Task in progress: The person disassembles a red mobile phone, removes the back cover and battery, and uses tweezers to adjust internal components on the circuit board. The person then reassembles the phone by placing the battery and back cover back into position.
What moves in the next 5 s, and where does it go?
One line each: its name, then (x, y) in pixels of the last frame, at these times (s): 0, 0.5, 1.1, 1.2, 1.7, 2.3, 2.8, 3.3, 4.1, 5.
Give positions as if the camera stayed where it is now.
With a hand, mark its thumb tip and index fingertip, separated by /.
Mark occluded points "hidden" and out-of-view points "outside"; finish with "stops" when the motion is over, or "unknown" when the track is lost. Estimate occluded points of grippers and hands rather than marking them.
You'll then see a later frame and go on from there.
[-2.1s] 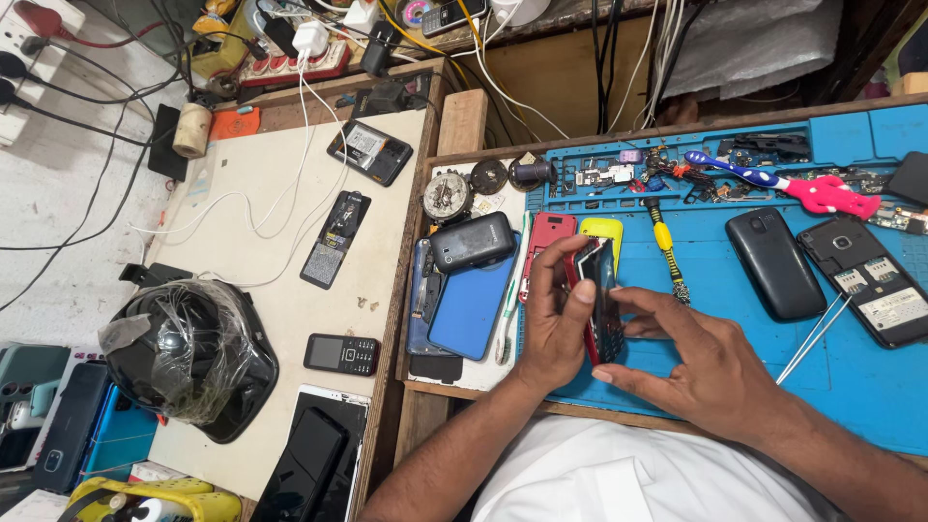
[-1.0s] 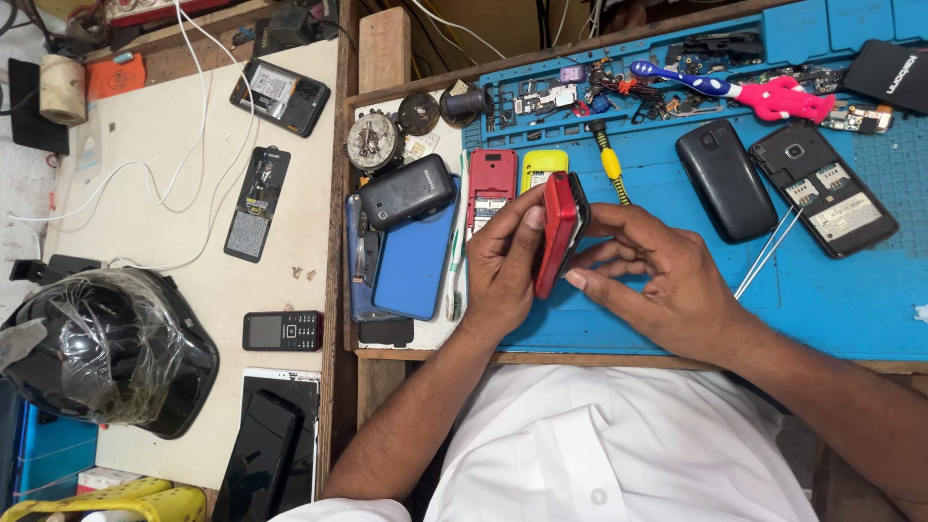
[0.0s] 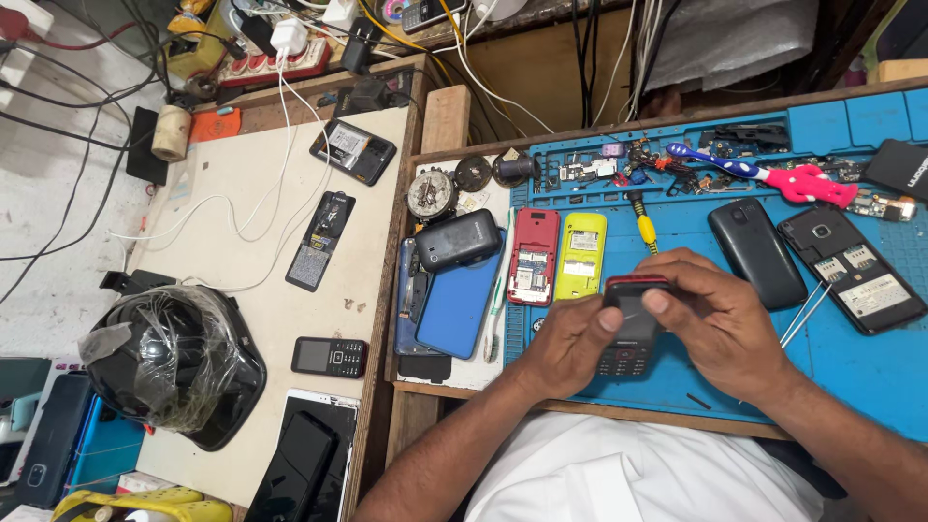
left hand: (610, 316)/(628, 319) (627, 312)/(642, 310) (629, 320)/(643, 300) (631, 323)/(643, 305) (607, 297)/(623, 294) (586, 286)/(588, 323) (607, 302)/(618, 325) (595, 293)/(611, 317) (639, 335)/(602, 349) (616, 300)/(663, 292)
right hand: (649, 302)/(629, 284) (690, 273)/(669, 265) (657, 301)/(654, 288) (660, 301)/(654, 286) (659, 297)/(660, 299) (635, 320)/(640, 329) (641, 311)/(639, 330) (645, 316)/(625, 326) (642, 317)/(638, 322) (688, 271)/(649, 261)

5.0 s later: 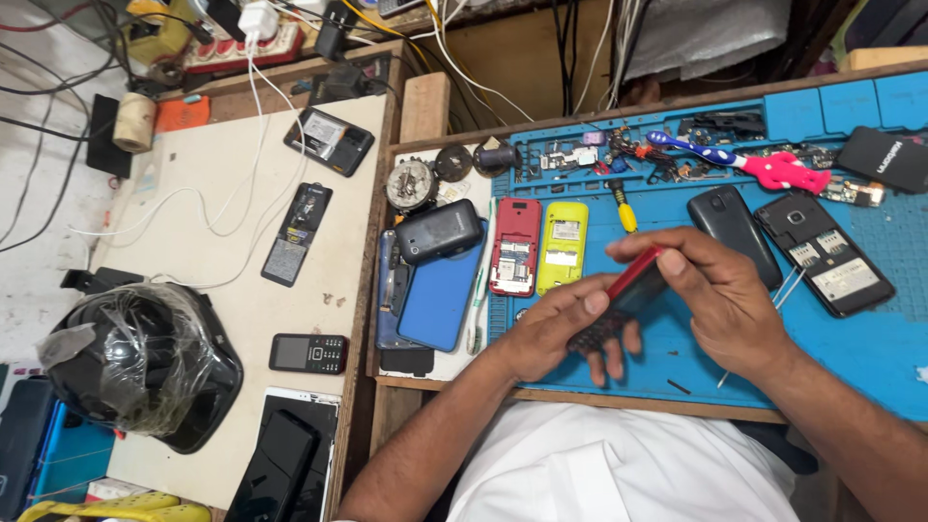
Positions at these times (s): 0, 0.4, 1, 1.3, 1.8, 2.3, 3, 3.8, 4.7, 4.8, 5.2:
left hand: (599, 291)/(646, 283) (626, 338)/(623, 266) (603, 299)/(593, 252) (596, 294)/(582, 263) (604, 306)/(593, 280) (600, 303)/(592, 274) (572, 281)/(574, 268) (590, 286)/(644, 292) (580, 275)/(632, 264) (568, 268)/(616, 254) (514, 254)/(550, 226)
right hand: (670, 261)/(631, 252) (666, 260)/(627, 229) (644, 296)/(633, 246) (660, 293)/(648, 258) (648, 300)/(639, 267) (639, 302)/(632, 275) (650, 281)/(630, 246) (709, 235)/(666, 227) (678, 263)/(649, 244) (692, 255)/(667, 226) (679, 270)/(671, 255)

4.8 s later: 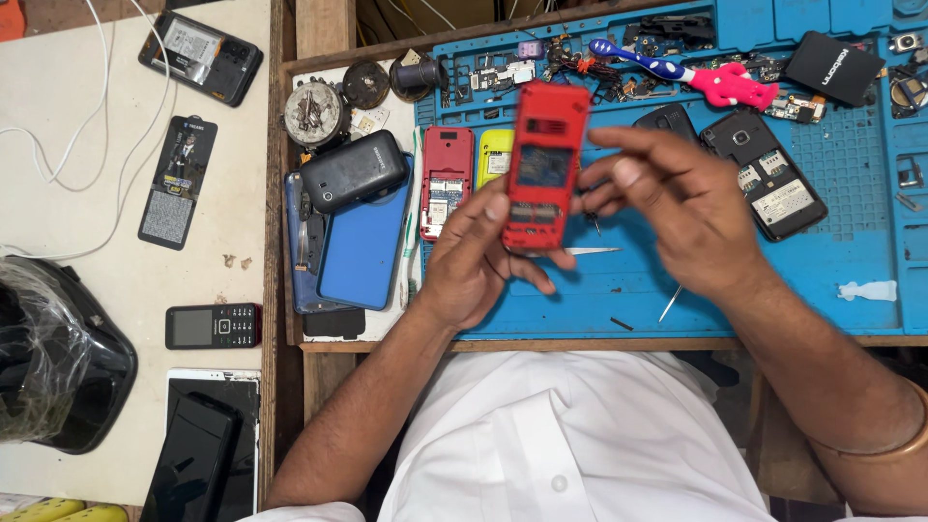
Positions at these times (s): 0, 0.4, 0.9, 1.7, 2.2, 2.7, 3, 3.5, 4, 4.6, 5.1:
left hand: (492, 195)/(545, 175) (428, 182)/(468, 144) (462, 199)/(466, 137) (496, 203)/(482, 145) (497, 203)/(481, 148) (490, 188)/(476, 140) (492, 191)/(483, 155) (431, 182)/(471, 136) (438, 182)/(507, 144) (444, 179)/(520, 151) (458, 177)/(530, 152)
right hand: (628, 172)/(601, 139) (612, 190)/(605, 174) (560, 274)/(573, 262) (594, 288)/(593, 273) (590, 284)/(597, 273) (600, 292)/(600, 280) (595, 294)/(596, 276) (643, 252)/(624, 231) (597, 244)/(609, 227) (561, 243)/(562, 235) (553, 253)/(553, 252)

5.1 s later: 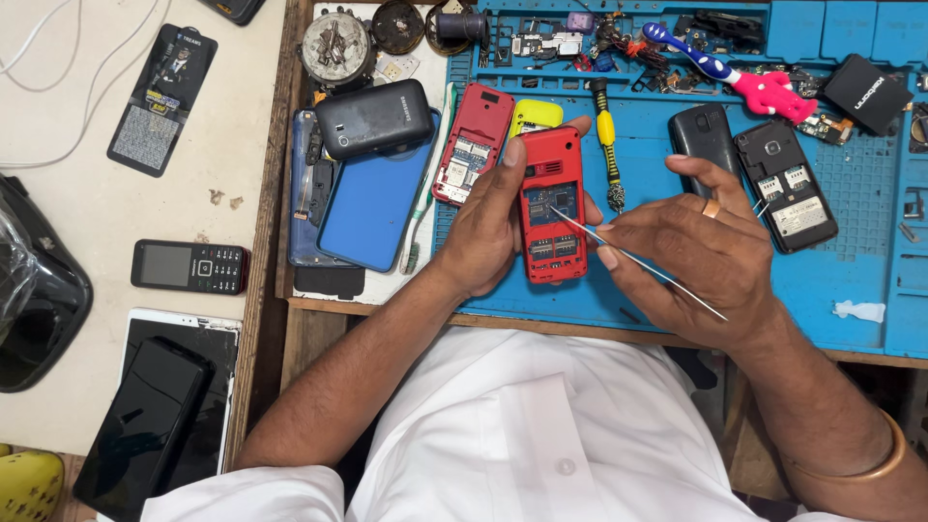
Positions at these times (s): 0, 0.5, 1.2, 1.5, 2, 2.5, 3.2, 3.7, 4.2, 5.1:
left hand: (511, 141)/(585, 123) (521, 155)/(587, 133) (503, 144)/(567, 112) (499, 139)/(567, 114) (502, 140)/(549, 102) (509, 139)/(571, 132) (515, 142)/(573, 140) (512, 140)/(571, 138) (519, 150)/(578, 138) (533, 160)/(585, 151)
right hand: (602, 245)/(605, 244) (598, 247)/(604, 246) (619, 227)/(630, 230) (607, 235)/(616, 239) (606, 236)/(613, 235) (606, 227)/(610, 224) (594, 237)/(595, 234) (584, 239)/(584, 237) (580, 268)/(584, 259) (591, 262)/(600, 263)

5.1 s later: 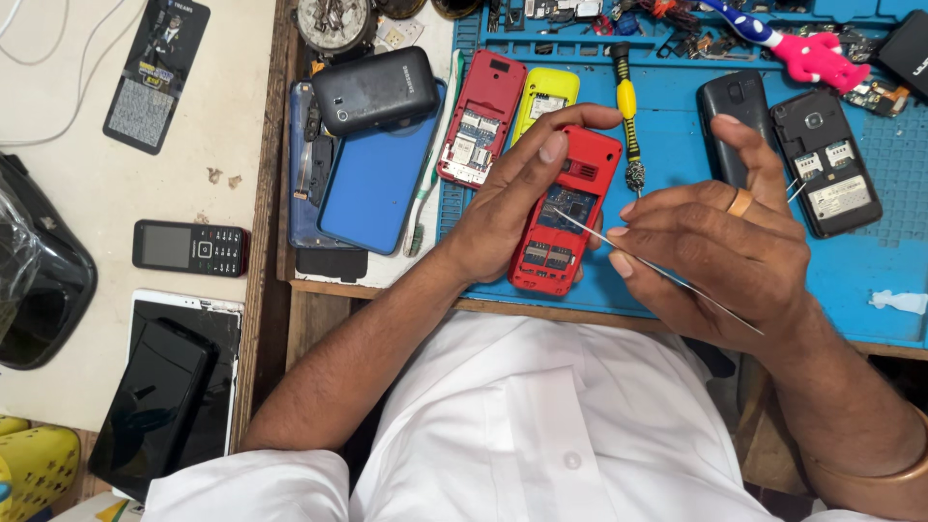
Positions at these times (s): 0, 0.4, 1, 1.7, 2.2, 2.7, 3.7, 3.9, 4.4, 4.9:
left hand: (549, 138)/(609, 126) (548, 149)/(608, 130) (545, 142)/(604, 125) (538, 129)/(600, 123) (552, 140)/(614, 144) (539, 138)/(597, 118) (499, 194)/(590, 152) (506, 211)/(573, 143) (504, 211)/(575, 139) (486, 170)/(583, 132)
right hand: (611, 251)/(621, 253) (609, 250)/(623, 256) (600, 251)/(615, 253) (604, 246)/(612, 241) (598, 252)/(610, 248) (620, 246)/(635, 256) (621, 251)/(642, 256) (632, 238)/(644, 239) (606, 247)/(621, 252) (595, 274)/(610, 268)

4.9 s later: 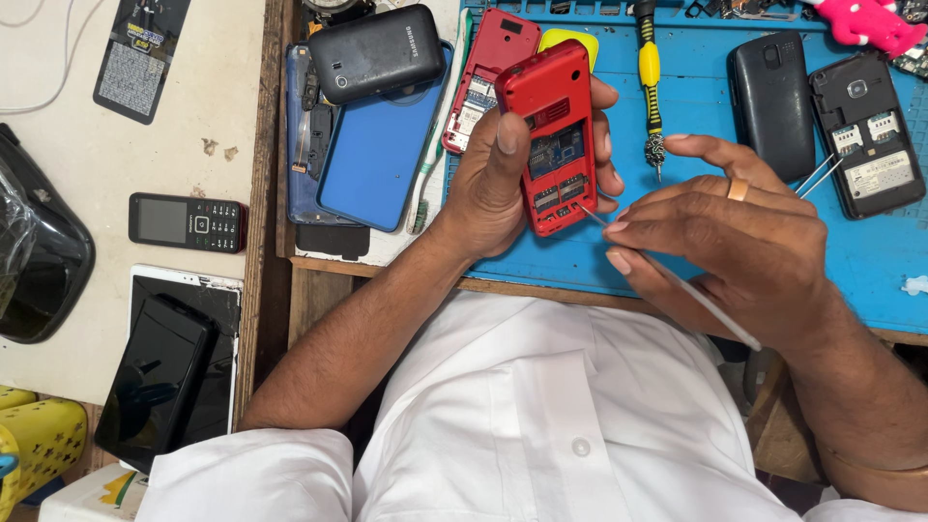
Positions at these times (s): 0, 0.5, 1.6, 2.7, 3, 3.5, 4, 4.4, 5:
left hand: (495, 140)/(602, 100) (487, 90)/(601, 105) (518, 115)/(618, 112) (506, 102)/(604, 104) (507, 103)/(605, 105) (488, 86)/(594, 93) (484, 104)/(609, 91) (469, 85)/(615, 97) (481, 155)/(610, 154)
right hand: (612, 255)/(629, 249) (633, 224)/(647, 214) (647, 218)/(648, 211) (636, 225)/(639, 215) (631, 219)/(634, 219) (651, 199)/(656, 202) (661, 198)/(666, 200) (741, 171)/(733, 161) (742, 175)/(740, 163)

